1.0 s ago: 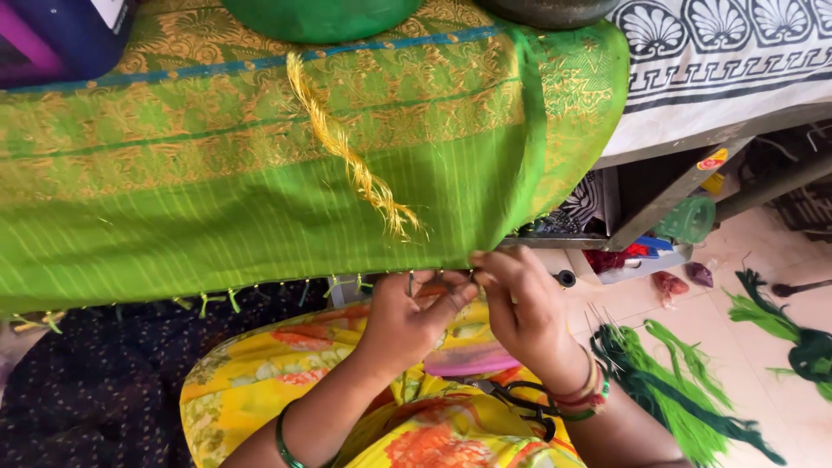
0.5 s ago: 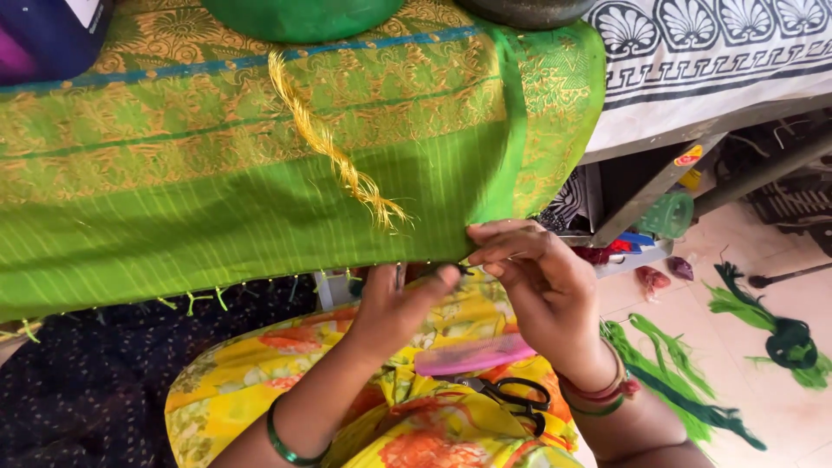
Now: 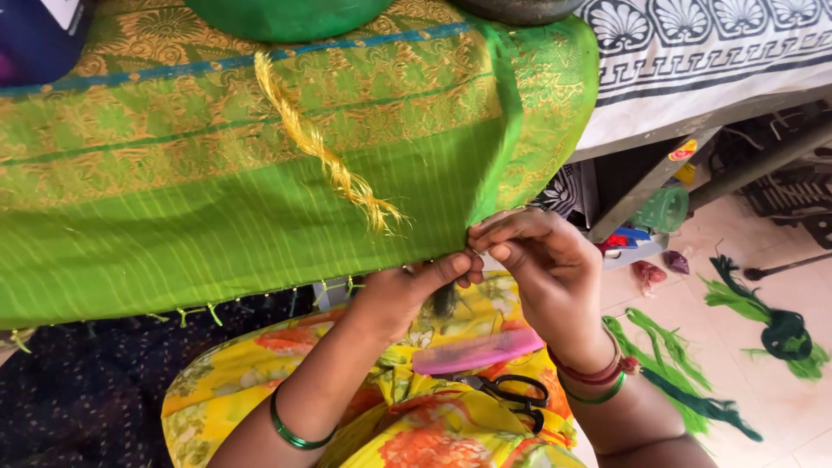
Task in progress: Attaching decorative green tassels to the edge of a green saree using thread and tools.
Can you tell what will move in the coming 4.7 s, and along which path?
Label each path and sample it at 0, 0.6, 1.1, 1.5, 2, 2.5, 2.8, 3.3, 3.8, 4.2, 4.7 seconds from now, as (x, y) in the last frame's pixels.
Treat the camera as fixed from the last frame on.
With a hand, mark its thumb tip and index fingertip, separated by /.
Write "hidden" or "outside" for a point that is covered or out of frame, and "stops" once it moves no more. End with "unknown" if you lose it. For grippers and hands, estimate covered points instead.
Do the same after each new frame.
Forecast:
dark green tassel thread bundle: (445, 296) (451, 295) (447, 285) (448, 268) (527, 205) (547, 212) (535, 271) (439, 273) (436, 281) (441, 262) (419, 249)
long metal needle: (484, 251) (495, 237) (504, 225) (512, 216) (674, 130) (701, 163) (682, 249) hidden hidden hidden hidden
green saree with gold border: (293, 169) (286, 169) (284, 160) (283, 162) (293, 171) (283, 174) (284, 167) (286, 163) (279, 153) (302, 159) (308, 178)
left hand: (461, 261)/(473, 253) (459, 242)/(472, 255) (459, 228)/(470, 235) (461, 236)/(479, 243) (463, 251)/(469, 261) (446, 259)/(453, 251) (441, 268)/(443, 254) (440, 253)/(453, 261) (420, 251)/(424, 239) (436, 236)/(444, 238) (425, 224)/(436, 230)
right hand: (493, 251)/(494, 241) (498, 245)/(490, 252) (500, 237)/(498, 241) (496, 220)/(512, 217) (661, 124)/(684, 133) (708, 157)/(717, 166) (710, 237)/(685, 257) (482, 322)/(456, 325) (439, 238)/(434, 250) (461, 260)/(449, 264) (475, 358)/(457, 343)

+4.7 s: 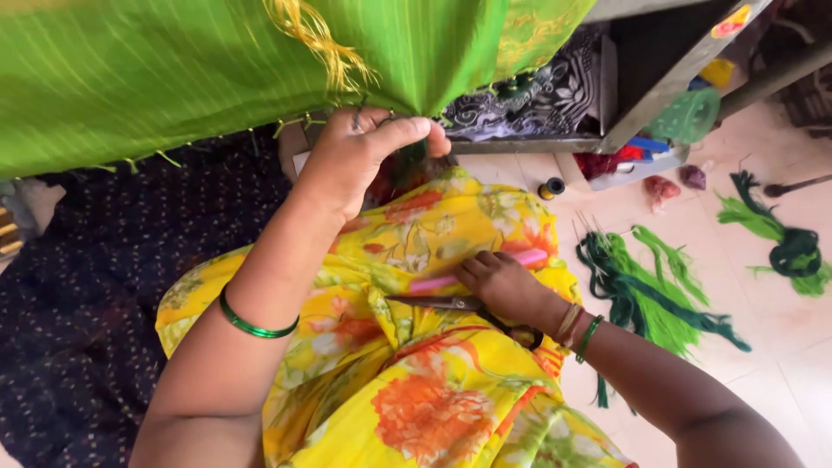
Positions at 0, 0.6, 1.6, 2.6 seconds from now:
dark green tassel thread bundle: (416, 159) (424, 174) (429, 157) (469, 203)
pink comb: (478, 270) (572, 180) (426, 307) (422, 269)
green saree with gold border: (279, 65) (227, 12) (221, 30) (215, 26)
left hand: (422, 128)/(436, 136) (430, 127)/(445, 141) (430, 161)/(440, 164) (448, 153)/(447, 142)
right hand: (479, 288)/(461, 271) (540, 173)/(498, 167) (454, 291)/(442, 274) (475, 179)/(470, 178)

